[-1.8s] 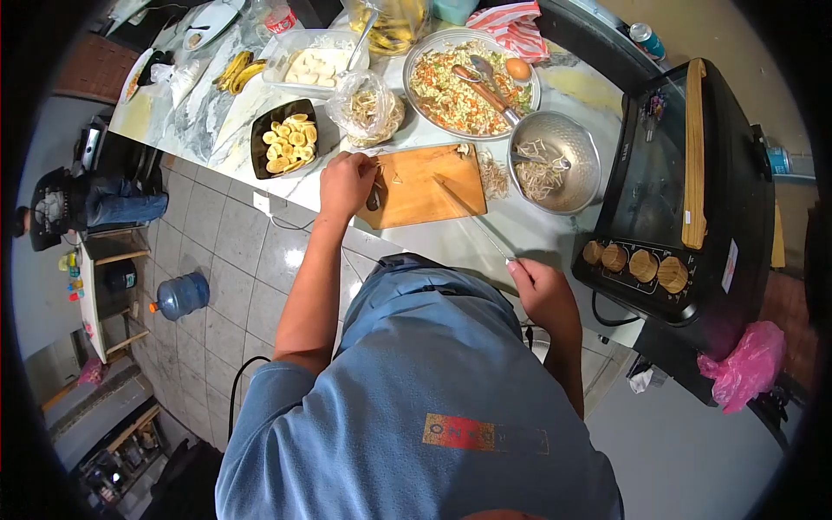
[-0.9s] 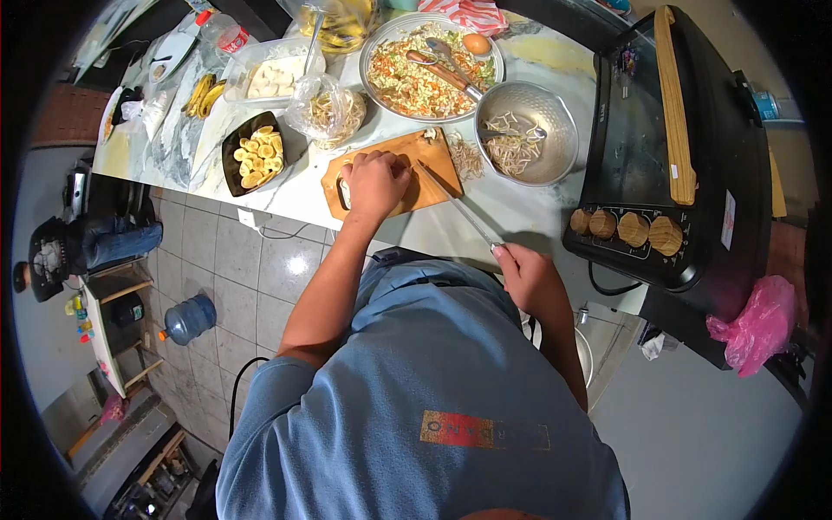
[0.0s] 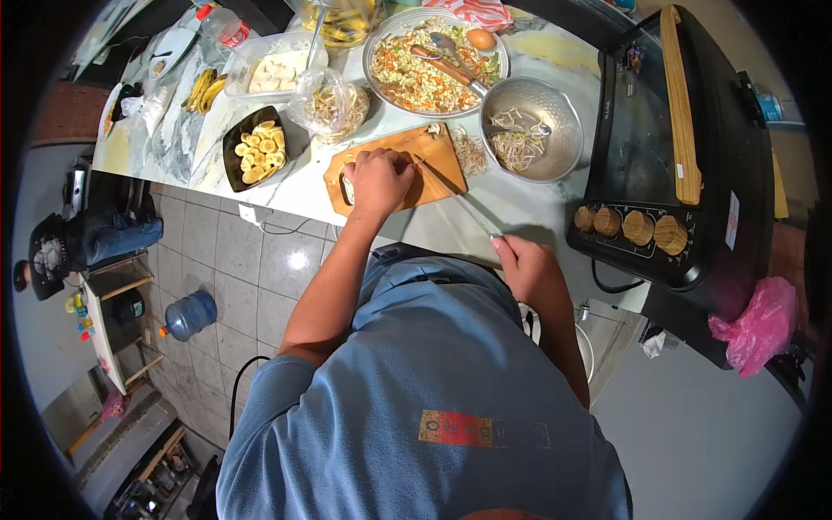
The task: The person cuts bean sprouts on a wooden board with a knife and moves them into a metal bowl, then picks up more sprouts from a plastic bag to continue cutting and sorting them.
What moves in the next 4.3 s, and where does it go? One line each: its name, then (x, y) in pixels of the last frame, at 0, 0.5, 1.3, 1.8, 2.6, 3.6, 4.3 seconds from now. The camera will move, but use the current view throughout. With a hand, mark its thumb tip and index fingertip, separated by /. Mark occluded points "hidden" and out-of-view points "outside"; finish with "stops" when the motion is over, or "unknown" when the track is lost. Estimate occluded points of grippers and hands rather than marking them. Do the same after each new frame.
long kitchen knife: (464, 204) (489, 202) (507, 224) (479, 208) (450, 188) (437, 197) (468, 202)
small pinch of bean sprouts: (411, 160) (413, 163) (513, 124) hidden hidden hidden hidden
small pinch of bean sprouts: hidden hidden hidden hidden (350, 161) (355, 162) (381, 155)
left hand: (410, 170)/(402, 168) (410, 170)/(402, 169) (505, 127)/(500, 120) (375, 138)/(379, 130) (346, 166)/(339, 161) (352, 170)/(344, 165) (376, 157)/(368, 154)
right hand: (497, 241)/(504, 255) (513, 240)/(518, 256) (529, 273)/(527, 287) (512, 248)/(511, 257) (491, 223)/(492, 227) (479, 232)/(481, 234) (501, 244)/(501, 249)

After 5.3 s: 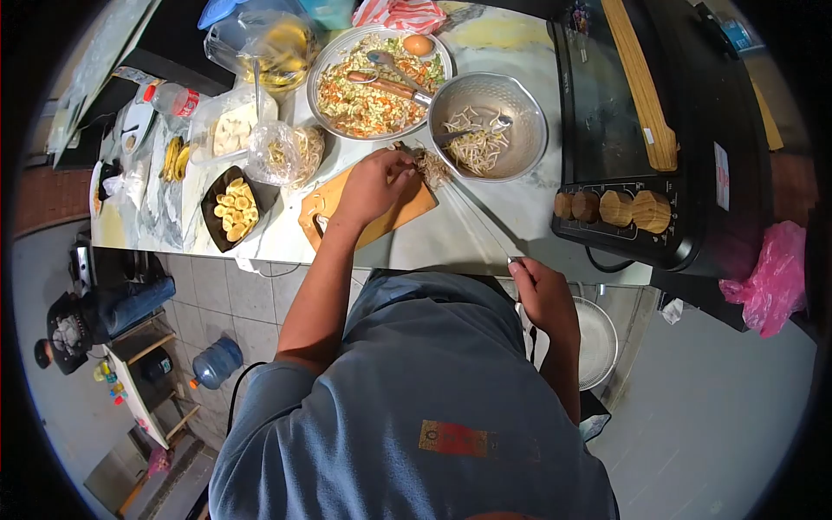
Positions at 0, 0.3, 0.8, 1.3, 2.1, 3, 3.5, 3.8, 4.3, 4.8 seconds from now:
long kitchen knife: (485, 225) (469, 225) (427, 213) (427, 205) (441, 214) (425, 225) (416, 220) (415, 221) (458, 218) (464, 228)
small pinch of bean sprouts: hidden hidden (317, 205) (317, 205) (359, 196) (367, 193) (366, 194) (367, 195) (380, 172) (454, 126)
left hand: (409, 173)/(408, 160) (374, 180)/(370, 168) (299, 209)/(297, 208) (297, 198)/(297, 195) (360, 205)/(352, 204) (361, 197)/(355, 192) (362, 196)/(356, 192) (362, 197)/(356, 193) (369, 180)/(360, 177) (447, 133)/(444, 125)
right hand: (514, 266)/(513, 272) (503, 262)/(504, 266) (469, 242)/(474, 240) (472, 234)/(480, 242) (481, 250)/(485, 247) (464, 256)/(469, 261) (457, 252)/(465, 262) (454, 253)/(465, 266) (489, 254)/(491, 261) (493, 268)/(500, 281)

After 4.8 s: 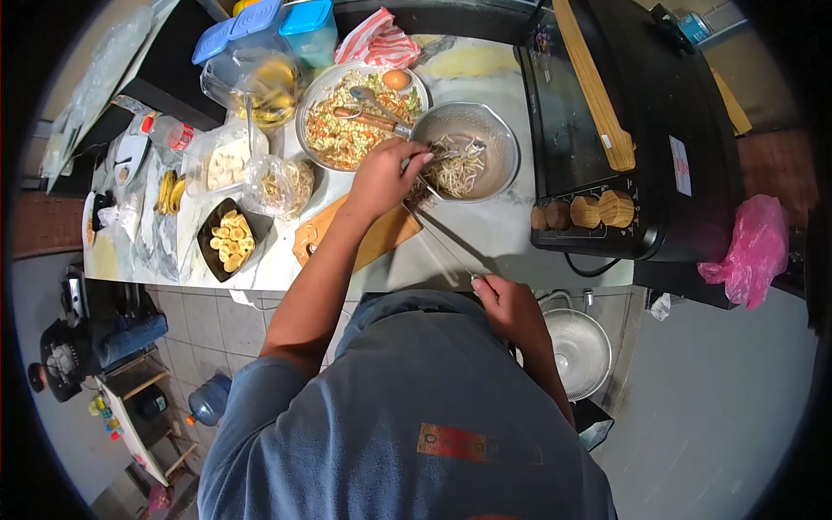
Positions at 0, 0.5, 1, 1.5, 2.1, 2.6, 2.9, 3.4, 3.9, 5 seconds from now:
long kitchen knife: (449, 246) (409, 241) (403, 237) (400, 238) (404, 241) (415, 237) (401, 250) (394, 252) (389, 253) (459, 251)
small pinch of bean sprouts: hidden hidden (313, 239) (319, 239) (321, 220) (360, 221) (356, 222) (352, 224) (349, 224) (420, 158)
left hand: (427, 160)/(424, 153) (303, 237)/(300, 235) (313, 255)/(310, 245) (316, 246)/(309, 241) (320, 221)/(325, 216) (354, 220)/(354, 220) (354, 226)/(347, 220) (351, 226)/(346, 223) (351, 225)/(344, 222) (409, 167)/(413, 155)
right hand: (478, 280)/(486, 292) (443, 272)/(455, 276) (433, 269)/(442, 276) (432, 272)/(448, 282) (434, 276)/(449, 286) (444, 280)/(451, 287) (430, 289)/(437, 295) (422, 288)/(432, 294) (415, 287)/(429, 294) (479, 290)/(484, 298)

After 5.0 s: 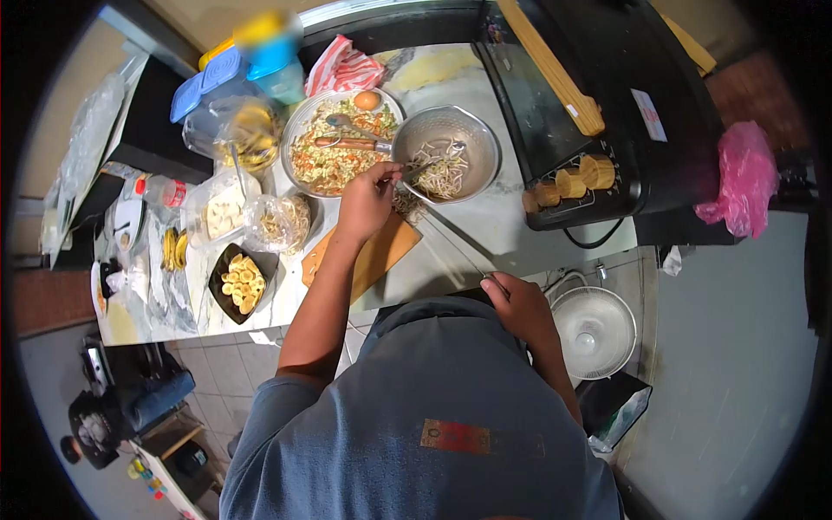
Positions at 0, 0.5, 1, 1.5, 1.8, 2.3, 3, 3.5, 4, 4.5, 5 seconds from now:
long kitchen knife: (459, 248) (414, 245) (405, 250) (415, 244) (449, 246) (460, 258) (420, 252) (422, 250) (430, 246) (409, 261) (404, 262)
small pinch of bean sprouts: hidden hidden (314, 269) (316, 258) (355, 208) (403, 173) hidden hidden hidden hidden hidden
small pinch of bean sprouts: hidden hidden hidden hidden hidden hidden (295, 261) (296, 258) (348, 242) (354, 246) (355, 245)
left hand: (395, 180)/(397, 168) (308, 247)/(306, 247) (312, 279)/(305, 276) (313, 265)/(308, 266) (350, 212)/(345, 214) (400, 180)/(398, 174) (293, 269)/(289, 266) (290, 262)/(289, 265) (346, 246)/(340, 248) (353, 254)/(348, 255) (353, 254)/(348, 253)
right hand: (486, 282)/(494, 289) (454, 266)/(460, 267) (449, 264)/(453, 260) (462, 262)/(465, 259) (487, 266)/(489, 261) (497, 280)/(500, 283) (465, 268)/(469, 267) (466, 268)/(472, 269) (474, 270)/(476, 265) (450, 278)/(458, 281) (444, 277)/(452, 278)

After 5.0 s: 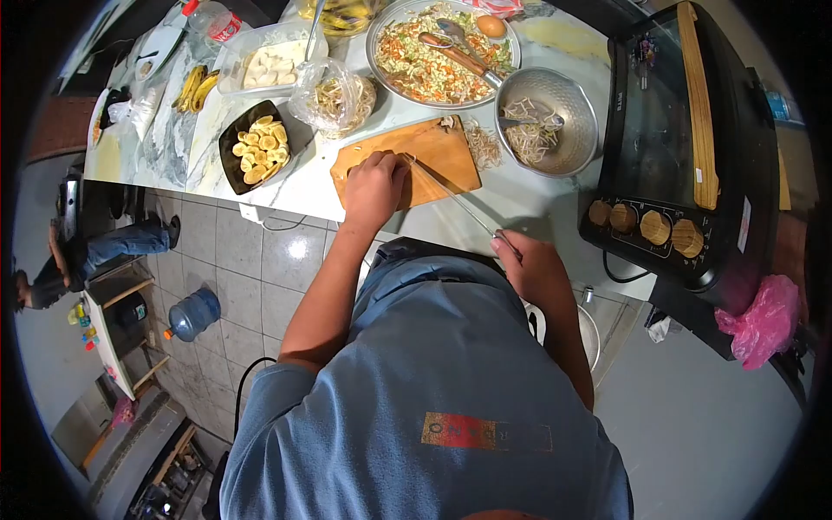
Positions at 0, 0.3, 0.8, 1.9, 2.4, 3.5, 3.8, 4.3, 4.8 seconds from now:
long kitchen knife: (462, 205) (458, 204) (462, 206) (522, 236) (518, 234) (494, 204) (482, 206) stops
small pinch of bean sprouts: (410, 160) (408, 161) (405, 160) (532, 121) hidden hidden hidden hidden hidden
small pinch of bean sprouts: hidden hidden hidden hidden hidden hidden (318, 106) (365, 161) (380, 158)
left hand: (404, 168)/(398, 164) (403, 169)/(396, 166) (399, 169)/(395, 167) (525, 121)/(520, 117) (476, 103)/(471, 95) (341, 107)/(334, 103) (322, 110)/(309, 93) (366, 168)/(356, 165) (376, 163)/(366, 164)
right hand: (497, 242)/(500, 245) (495, 240)/(499, 244) (493, 244)/(498, 244) (542, 288)/(540, 281) (540, 281)/(539, 273) (532, 249)/(531, 242) (525, 244)/(521, 234) (517, 240)/(514, 229) (518, 245)/(520, 235)

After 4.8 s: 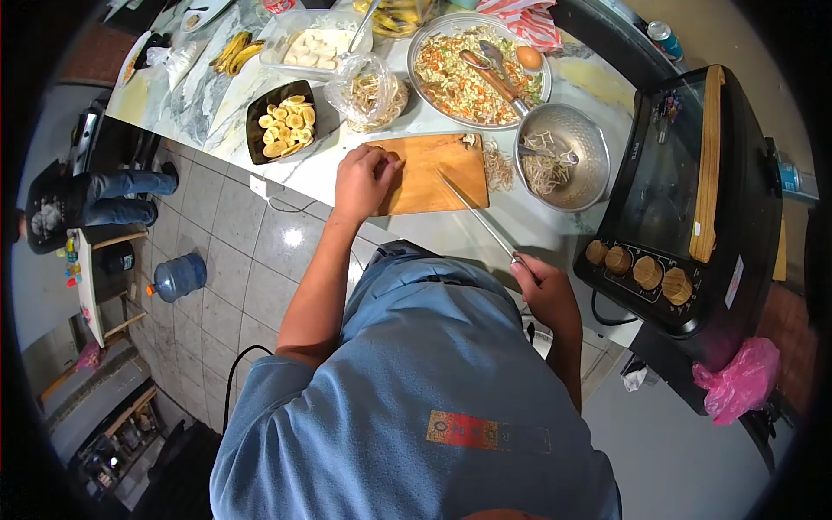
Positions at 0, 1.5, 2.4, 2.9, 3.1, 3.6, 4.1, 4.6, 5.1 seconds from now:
long kitchen knife: (484, 221) (513, 249) (515, 247) (463, 212) (452, 205) (443, 196) (435, 205) (440, 207) (470, 217)
small pinch of bean sprouts: (399, 160) (451, 137) hidden hidden hidden hidden hidden hidden hidden
left hand: (395, 163)/(385, 162) (452, 132)/(445, 133) (452, 156)/(453, 149) (363, 179)/(360, 170) (367, 183)/(366, 174) (368, 178)/(365, 173) (364, 173)/(357, 164) (368, 170)/(363, 167) (387, 152)/(384, 154)
right hand: (514, 268)/(517, 259) (532, 292)/(529, 289) (533, 292)/(534, 283) (493, 254)/(499, 259) (478, 240)/(487, 249) (471, 234)/(482, 246) (464, 242)/(473, 251) (472, 245)/(480, 252) (494, 254)/(501, 265)

